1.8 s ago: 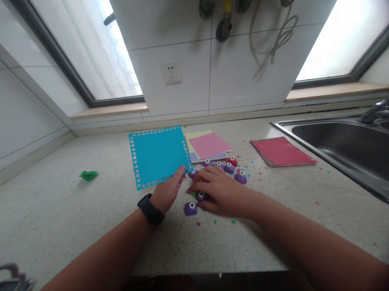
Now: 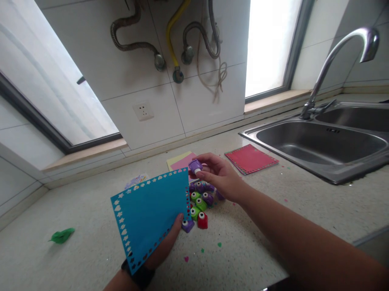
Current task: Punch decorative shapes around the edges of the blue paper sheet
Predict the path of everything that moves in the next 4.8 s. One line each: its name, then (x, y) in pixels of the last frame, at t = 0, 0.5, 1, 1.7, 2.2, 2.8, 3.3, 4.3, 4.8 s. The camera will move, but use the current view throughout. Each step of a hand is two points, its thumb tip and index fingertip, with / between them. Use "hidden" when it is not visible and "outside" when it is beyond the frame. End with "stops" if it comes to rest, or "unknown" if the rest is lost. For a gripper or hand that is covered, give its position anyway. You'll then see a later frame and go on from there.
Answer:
blue paper sheet: (153, 214) (154, 216) (156, 212) (158, 207) stops
purple craft punch: (195, 167) (195, 170) (194, 181) (191, 185) (189, 186) (189, 188) (189, 187) (189, 187) (196, 172)
right hand: (195, 176)/(194, 162) (194, 178)/(192, 164) (192, 183)/(192, 179) (188, 184)/(193, 186) (187, 185)/(192, 190) (186, 186)/(188, 189) (186, 186)/(188, 190) (185, 187)/(184, 188) (196, 169)/(196, 176)

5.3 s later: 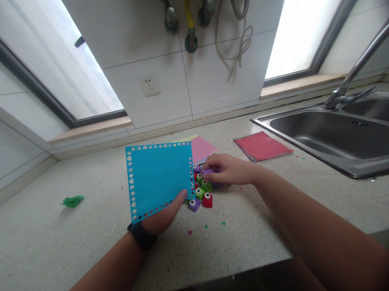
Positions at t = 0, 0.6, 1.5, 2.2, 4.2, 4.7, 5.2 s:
blue paper sheet: (160, 179) (161, 176) (160, 176) (160, 176) (151, 172) stops
purple craft punch: (208, 175) (217, 195) (219, 198) stops
red craft punch: hidden (194, 177) (194, 177) (194, 177) (197, 170) (197, 174) (200, 157)
left hand: (186, 191)/(179, 178) (185, 189)/(178, 178) (186, 190)/(181, 187) (184, 189)/(176, 176) (176, 195)/(178, 182) (177, 194)/(178, 182) (181, 191)/(180, 182)
right hand: (203, 177)/(206, 177) (221, 201)/(219, 194) (216, 182)/(218, 186) (207, 176)/(211, 181) (196, 170)/(194, 167) (196, 175)/(195, 172) (198, 160)/(200, 158)

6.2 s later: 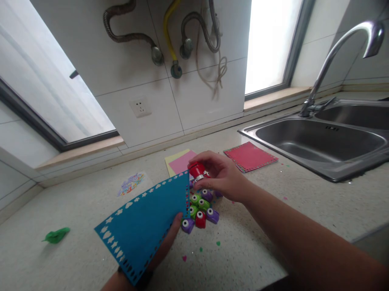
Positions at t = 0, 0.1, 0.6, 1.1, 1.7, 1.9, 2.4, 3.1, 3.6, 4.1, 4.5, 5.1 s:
blue paper sheet: (149, 220) (149, 220) (151, 215) (156, 203) (157, 201) (157, 201) (156, 201) (156, 200) (156, 200) (156, 200) (155, 200) (153, 199)
red craft punch: (197, 171) (197, 171) (195, 174) (190, 178) (190, 180) (189, 181) (188, 182) (188, 182) (188, 183) (187, 184) (187, 182) (196, 171)
right hand: (193, 190)/(191, 164) (193, 191)/(189, 164) (191, 177)/(188, 175) (187, 175)/(193, 185) (186, 178)/(194, 184) (186, 179)/(192, 185) (185, 181)/(187, 187) (184, 181)/(188, 187) (184, 181)/(187, 187) (183, 183)/(185, 188) (183, 181)/(188, 186) (191, 173)/(191, 176)

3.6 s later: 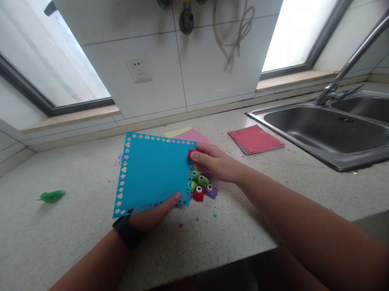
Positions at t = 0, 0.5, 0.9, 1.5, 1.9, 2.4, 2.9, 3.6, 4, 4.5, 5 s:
red craft punch: (192, 156) (191, 158) (191, 155) (199, 143) (190, 167) stops
purple craft punch: hidden hidden hidden (199, 161) hidden hidden hidden (202, 159) (202, 158) (202, 151) (200, 146)
left hand: (180, 191)/(175, 178) (181, 192)/(175, 176) (181, 191)/(176, 176) (177, 185)/(171, 175) (178, 185)/(175, 180) (179, 184)/(176, 182) (179, 182)/(177, 184) (178, 184)/(175, 180) (177, 184)/(173, 178) (177, 183)/(170, 173) (177, 183)/(169, 170)
right hand: (189, 154)/(191, 161) (188, 155)/(188, 162) (188, 153)/(192, 160) (196, 147)/(195, 151) (190, 169)/(191, 166) (189, 164)/(194, 165) (189, 164)/(195, 166) (201, 158)/(200, 156) (201, 159)/(200, 156) (200, 150)/(201, 148) (198, 148)/(200, 142)

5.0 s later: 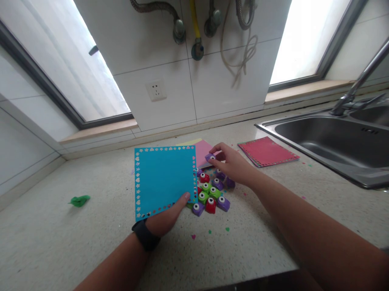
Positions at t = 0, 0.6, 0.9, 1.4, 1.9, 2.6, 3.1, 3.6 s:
blue paper sheet: (166, 179) (167, 180) (166, 180) (166, 180) (165, 180) (161, 179) (152, 176) (145, 175)
purple craft punch: (211, 158) (217, 155) (219, 152) (212, 152) (212, 156) (209, 171) hidden hidden
left hand: (190, 194)/(182, 181) (191, 194)/(182, 182) (191, 195)/(182, 182) (191, 195)/(188, 192) (190, 193)/(185, 187) (188, 192)/(184, 191) (179, 194)/(180, 185) (174, 196)/(175, 182)
right hand: (209, 160)/(211, 155) (213, 159)/(213, 149) (213, 158)/(215, 146) (208, 161)/(209, 149) (208, 160)/(206, 150) (207, 171)/(210, 168) (198, 187)/(194, 184) (191, 203)/(187, 200)

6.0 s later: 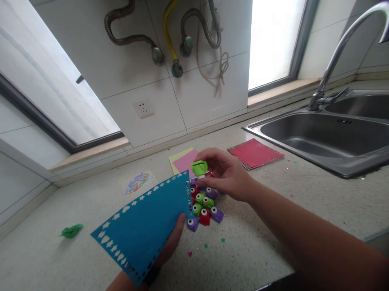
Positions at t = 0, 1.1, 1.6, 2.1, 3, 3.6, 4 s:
green craft punch: (199, 168) (196, 177) (194, 176) (193, 176) (198, 169) (194, 180) (197, 178)
right hand: (198, 185)/(198, 162) (193, 177)/(195, 177) (192, 173)/(195, 181) (192, 173)/(196, 180) (197, 163)/(201, 174) (191, 180)/(202, 185) (193, 177)/(203, 184)

